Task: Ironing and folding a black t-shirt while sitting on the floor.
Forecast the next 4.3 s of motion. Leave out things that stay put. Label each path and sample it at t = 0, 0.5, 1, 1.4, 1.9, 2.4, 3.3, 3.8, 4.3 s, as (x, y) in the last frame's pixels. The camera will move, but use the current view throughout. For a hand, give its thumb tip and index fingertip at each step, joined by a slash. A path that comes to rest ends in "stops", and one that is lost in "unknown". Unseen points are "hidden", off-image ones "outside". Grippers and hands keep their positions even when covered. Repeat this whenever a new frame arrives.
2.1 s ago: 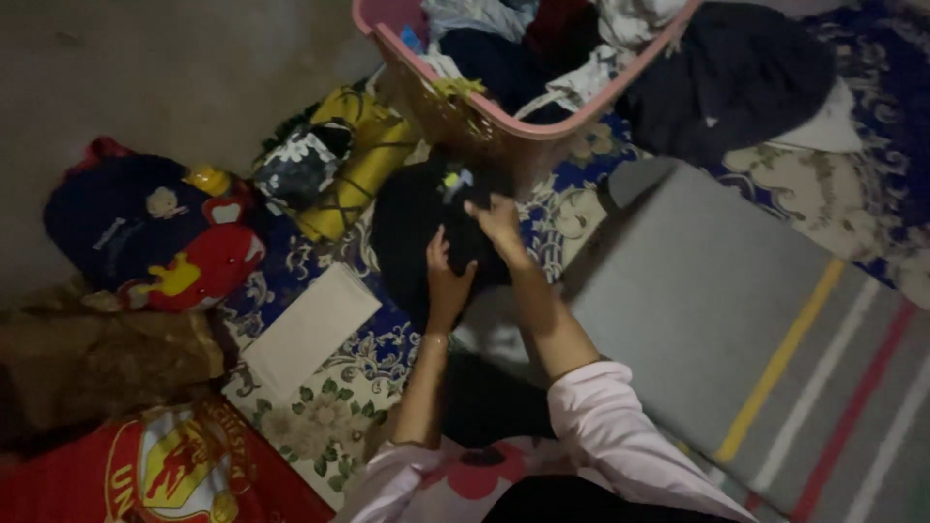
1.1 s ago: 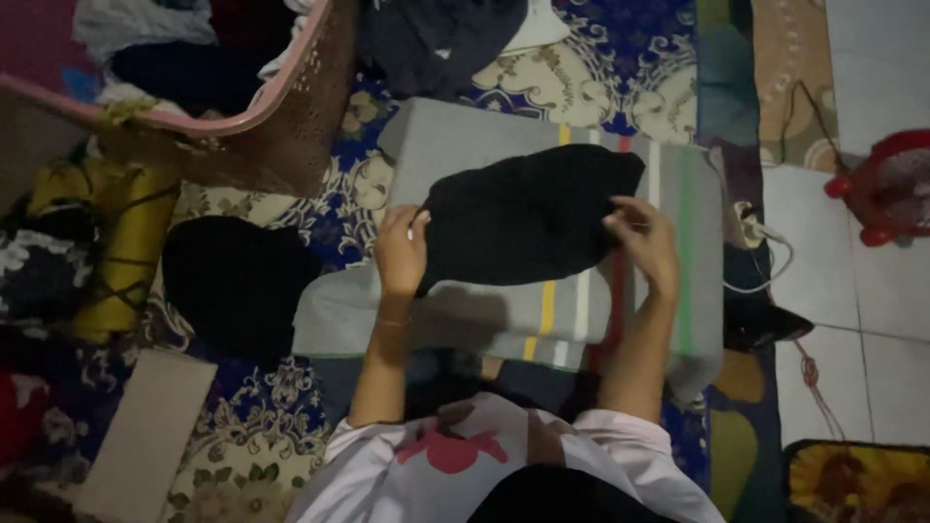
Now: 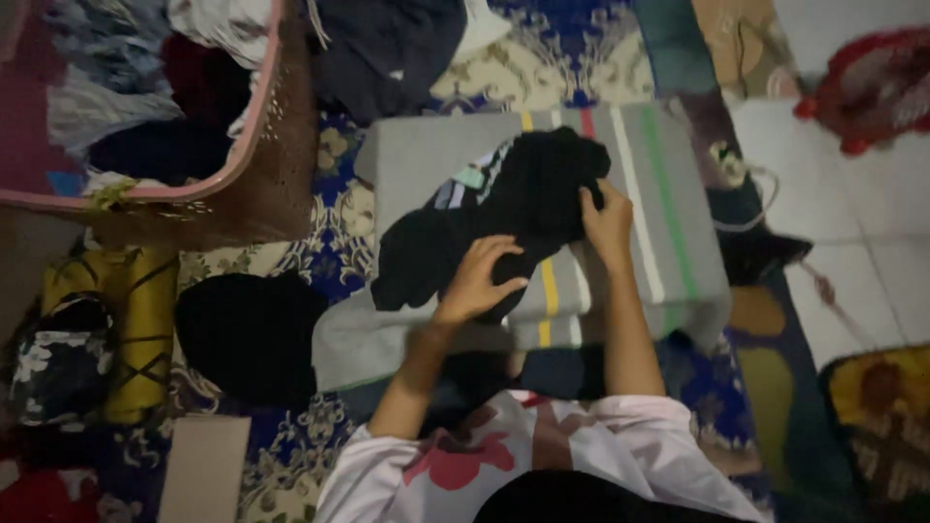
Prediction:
black FILA t-shirt: (494, 218) (497, 221) (491, 226) (492, 234) (505, 248) (495, 263) (480, 256) stops
left hand: (521, 284)/(516, 251) (530, 303)/(531, 265) (526, 310)/(525, 272) (524, 317)/(527, 281) (536, 307)/(538, 275) (525, 306)/(522, 289) (505, 309)/(497, 283) (509, 308)/(499, 275) (470, 287)/(477, 280)
right hand: (585, 190)/(590, 180) (581, 214)/(587, 199) (585, 196)/(594, 186) (590, 196)/(598, 183) (517, 219)/(546, 187) (539, 216)/(559, 190) (610, 206)/(611, 199) (547, 205)/(545, 215) (548, 254)/(542, 238)

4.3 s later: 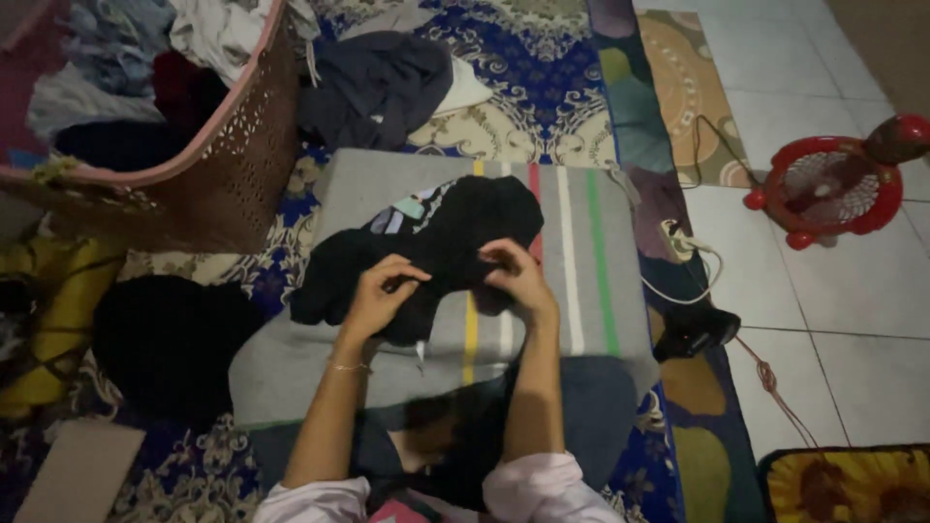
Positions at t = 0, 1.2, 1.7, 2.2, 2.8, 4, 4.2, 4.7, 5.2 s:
black FILA t-shirt: (429, 254) (433, 248) (456, 235) (450, 190) (466, 183) (466, 254) (473, 259) stops
left hand: (415, 285)/(422, 278) (397, 224)/(411, 156) (323, 164)/(339, 157) (297, 138)/(291, 93) (303, 154)/(289, 109) (547, 224)/(550, 159) (540, 223)/(537, 202) (523, 212)/(535, 194) (551, 214)/(547, 198)
right hand: (496, 262)/(493, 248) (469, 259)/(474, 238) (586, 192)/(586, 183) (638, 171)/(636, 153) (677, 158)/(684, 148) (566, 197)/(576, 169) (593, 184)/(593, 176) (583, 208)/(587, 181) (589, 201)/(601, 188)

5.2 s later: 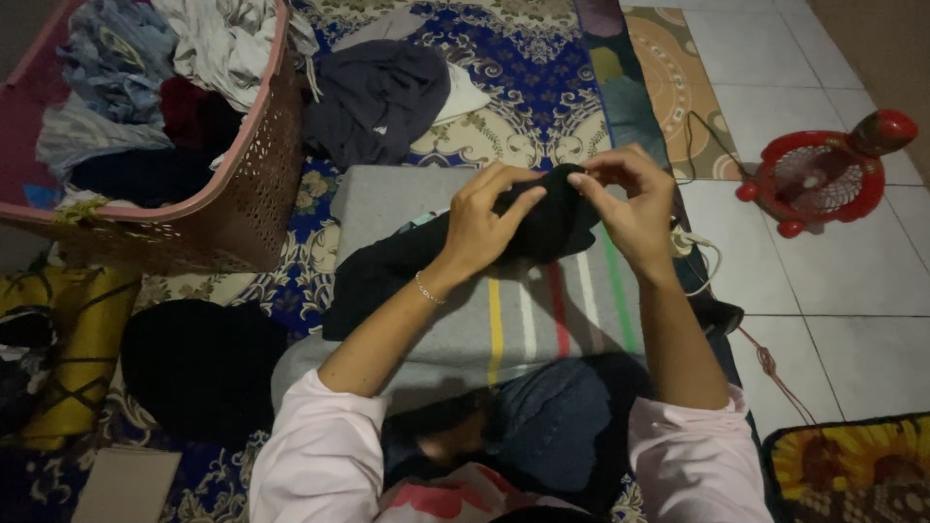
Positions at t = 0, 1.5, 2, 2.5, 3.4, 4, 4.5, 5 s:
black FILA t-shirt: (465, 244) (530, 160) (517, 209) (513, 51) (486, 256) (499, 261) (491, 268) (490, 271)
left hand: (538, 194)/(533, 178) (295, 175)/(295, 146) (285, 71)/(289, 46) (273, 80)/(282, 57) (368, 268)/(339, 265) (355, 233)/(362, 222) (337, 257)/(322, 257) (375, 247)/(369, 211)
right hand: (575, 181)/(586, 167) (832, 62)/(841, 42) (819, 56)/(814, 49) unknown

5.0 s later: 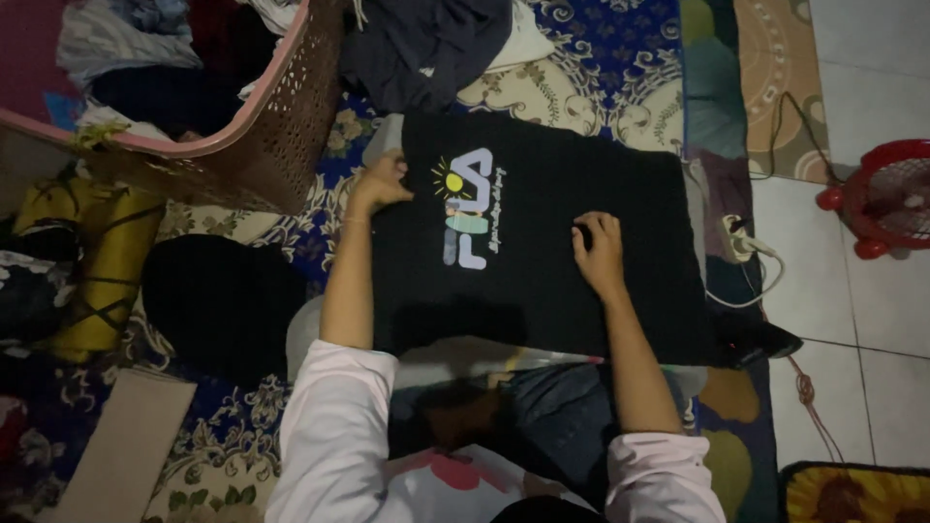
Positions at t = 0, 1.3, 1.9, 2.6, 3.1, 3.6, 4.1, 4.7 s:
black FILA t-shirt: (530, 240) (518, 229) (514, 224) (536, 222) (531, 213) (526, 212) (526, 217) (534, 221)
left hand: (410, 195)/(407, 154) (388, 99)/(378, 107) (391, 70)/(379, 83) (351, 193)/(330, 189) (383, 256)/(363, 266) (407, 306)/(371, 269) (398, 289)/(387, 276) (388, 282)/(384, 281)
right hand: (575, 228)/(576, 219) (673, 150)/(677, 152) (671, 136)/(691, 140) (706, 254)/(719, 255) (704, 304)/(718, 309) (615, 268)/(618, 258) (425, 279)/(449, 258) (453, 281)/(450, 265)

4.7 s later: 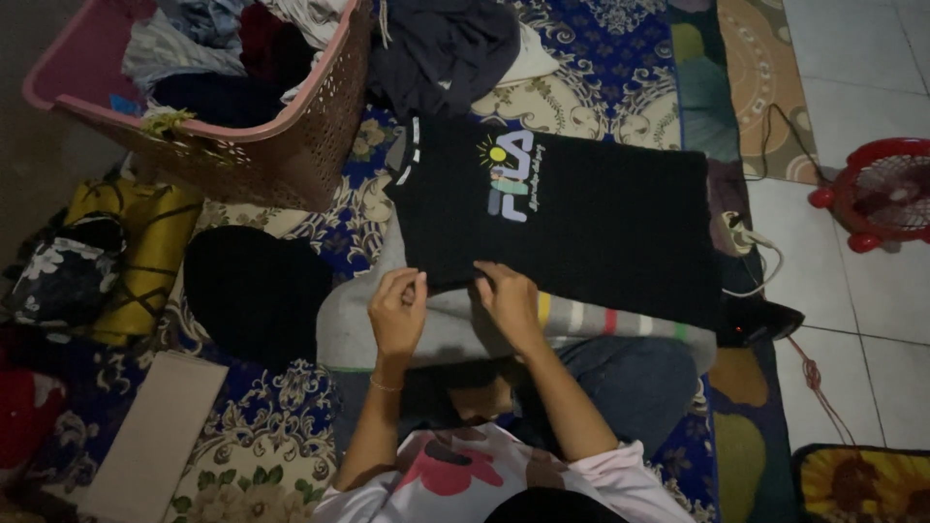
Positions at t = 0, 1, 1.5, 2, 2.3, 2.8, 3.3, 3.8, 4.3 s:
black FILA t-shirt: (559, 218) (562, 216) (561, 214) (553, 217) (549, 217) (549, 211) (547, 209) (541, 213) (541, 199)
left hand: (423, 275)/(418, 275) (445, 275)/(428, 266) (426, 284)/(414, 268) (410, 294)/(402, 270) (411, 321)/(409, 310) (423, 336)/(420, 321) (431, 341)/(431, 330) (425, 304)/(405, 291) (433, 228)/(423, 220)
right hand: (481, 277)/(478, 262) (456, 267)/(463, 260) (499, 273)/(490, 253) (504, 287)/(504, 265) (505, 307)/(507, 293) (510, 301)/(512, 291) (530, 289)/(526, 284) (541, 283)/(538, 268) (590, 217)/(585, 203)

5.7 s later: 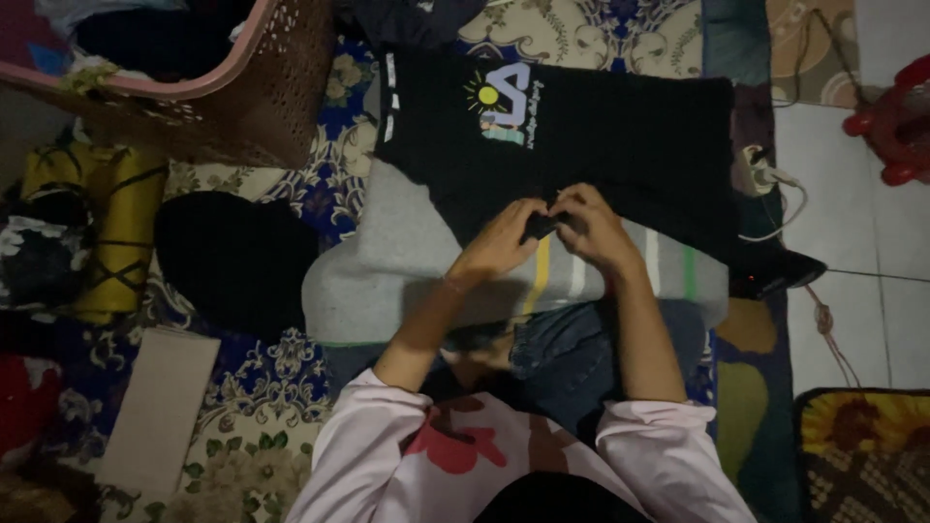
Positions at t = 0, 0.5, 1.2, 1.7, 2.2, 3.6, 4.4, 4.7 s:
black electric iron: (777, 270) (777, 270) (777, 270) (777, 270) (777, 270) (736, 280) (700, 156) (550, 209)
left hand: (533, 241)/(537, 214) (529, 245)/(537, 193) (552, 278)/(571, 236) (424, 189)/(406, 191) (423, 171)/(404, 161) (695, 290)/(712, 260) (535, 232)/(531, 211) (423, 171)/(394, 168)
right hand: (560, 227)/(555, 211) (559, 220)/(557, 218) (618, 179)/(622, 162) (479, 231)/(478, 183) (463, 259)/(457, 209) (703, 285)/(708, 296) (692, 181)/(745, 176) (516, 211)/(540, 179)

